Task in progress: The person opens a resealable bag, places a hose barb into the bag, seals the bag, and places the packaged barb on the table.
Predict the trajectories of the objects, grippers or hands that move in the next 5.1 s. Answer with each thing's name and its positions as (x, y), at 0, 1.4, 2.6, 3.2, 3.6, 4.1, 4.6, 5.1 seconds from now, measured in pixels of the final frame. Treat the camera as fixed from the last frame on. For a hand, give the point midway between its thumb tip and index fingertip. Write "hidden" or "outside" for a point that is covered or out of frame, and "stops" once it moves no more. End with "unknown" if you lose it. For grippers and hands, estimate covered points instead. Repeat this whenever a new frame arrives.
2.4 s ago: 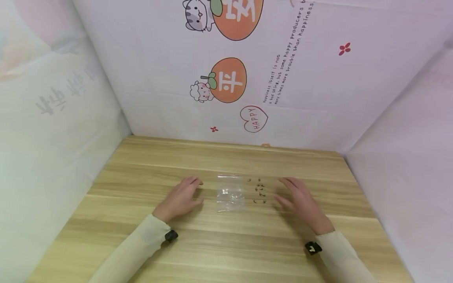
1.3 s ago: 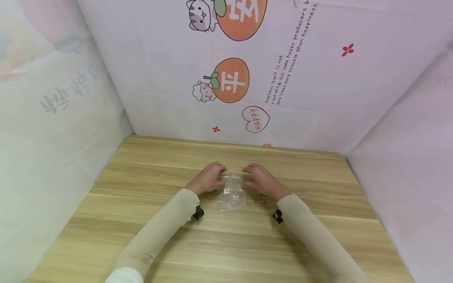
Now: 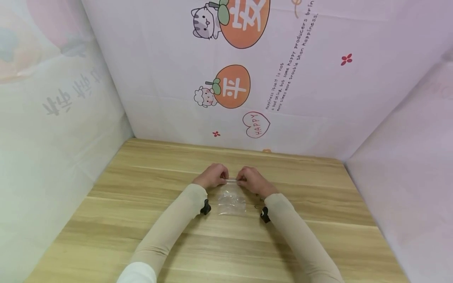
clear resealable plastic bag: (232, 197) (229, 195) (231, 198) (230, 195) (227, 198) (225, 200) (227, 203) (223, 200)
left hand: (231, 181) (239, 185) (240, 190) (239, 191) (239, 193) (241, 197) stops
right hand: (241, 182) (244, 182) (240, 193) (239, 190) (237, 190) (238, 192) (240, 193) (239, 196)

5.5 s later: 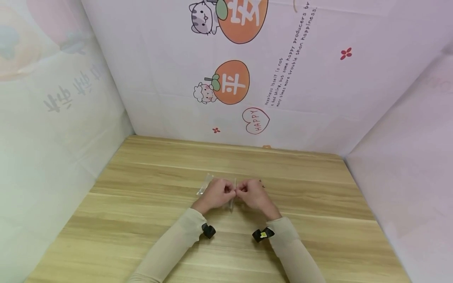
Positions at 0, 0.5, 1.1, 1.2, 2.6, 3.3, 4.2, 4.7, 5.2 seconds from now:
clear resealable plastic bag: (222, 195) (229, 193) (231, 195) (231, 198) (233, 191) stops
left hand: (238, 194) (229, 190) (226, 195) (230, 194) (244, 190) (241, 187) stops
right hand: (240, 192) (246, 192) (247, 194) (248, 194) (249, 191) (261, 190) (260, 204) stops

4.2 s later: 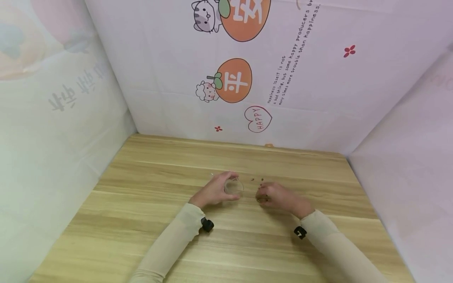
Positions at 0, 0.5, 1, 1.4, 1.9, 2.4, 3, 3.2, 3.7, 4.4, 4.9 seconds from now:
small dark hose barb: (258, 200) (256, 200) (256, 200) (256, 200) (257, 197) (258, 190) (244, 183) (239, 183) (236, 181) (225, 185) (224, 184)
right hand: (262, 203) (261, 203) (261, 202) (261, 202) (264, 198) (265, 191) (247, 183) (242, 184) (240, 183) (248, 180) (261, 185)

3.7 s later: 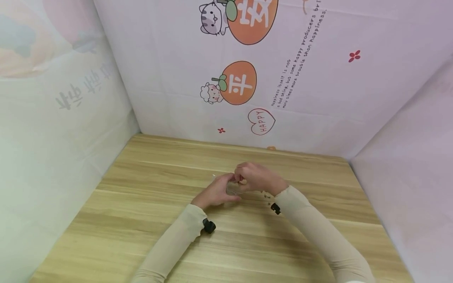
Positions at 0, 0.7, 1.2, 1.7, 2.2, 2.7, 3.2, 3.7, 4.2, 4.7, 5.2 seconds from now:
small dark hose barb: (239, 182) (228, 187) (227, 186) (227, 186) (228, 186) (227, 186) hidden hidden hidden hidden hidden
small dark hose barb: (269, 204) (269, 204) (269, 204) (269, 204) (269, 204) (269, 204) (269, 204) (270, 204) (272, 198) (265, 188) (252, 181)
right hand: (243, 185) (251, 182) (264, 187) (274, 197) (274, 205) (273, 207) (275, 207) (276, 206) (277, 199) (271, 188) (257, 181)

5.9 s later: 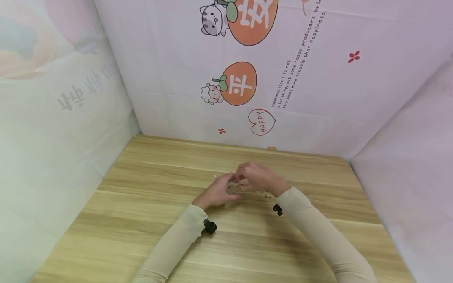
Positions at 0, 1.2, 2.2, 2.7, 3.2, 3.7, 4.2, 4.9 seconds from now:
small dark hose barb: (256, 182) (256, 182) (255, 181) (256, 182) (259, 183) (264, 183) (258, 184) (243, 183)
right hand: (244, 184) (259, 177) (259, 184) (260, 183) (264, 183) (270, 183) (262, 184) (248, 184)

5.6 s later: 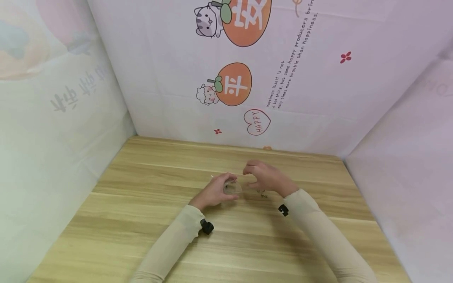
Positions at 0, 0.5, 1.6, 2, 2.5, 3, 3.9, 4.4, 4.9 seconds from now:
small dark hose barb: hidden hidden (261, 181) (261, 182) (261, 182) (262, 182) (263, 183) (253, 183) (240, 184)
right hand: (250, 181) (264, 179) (265, 184) (266, 184) (266, 184) (268, 185) (269, 184) (258, 183) (244, 185)

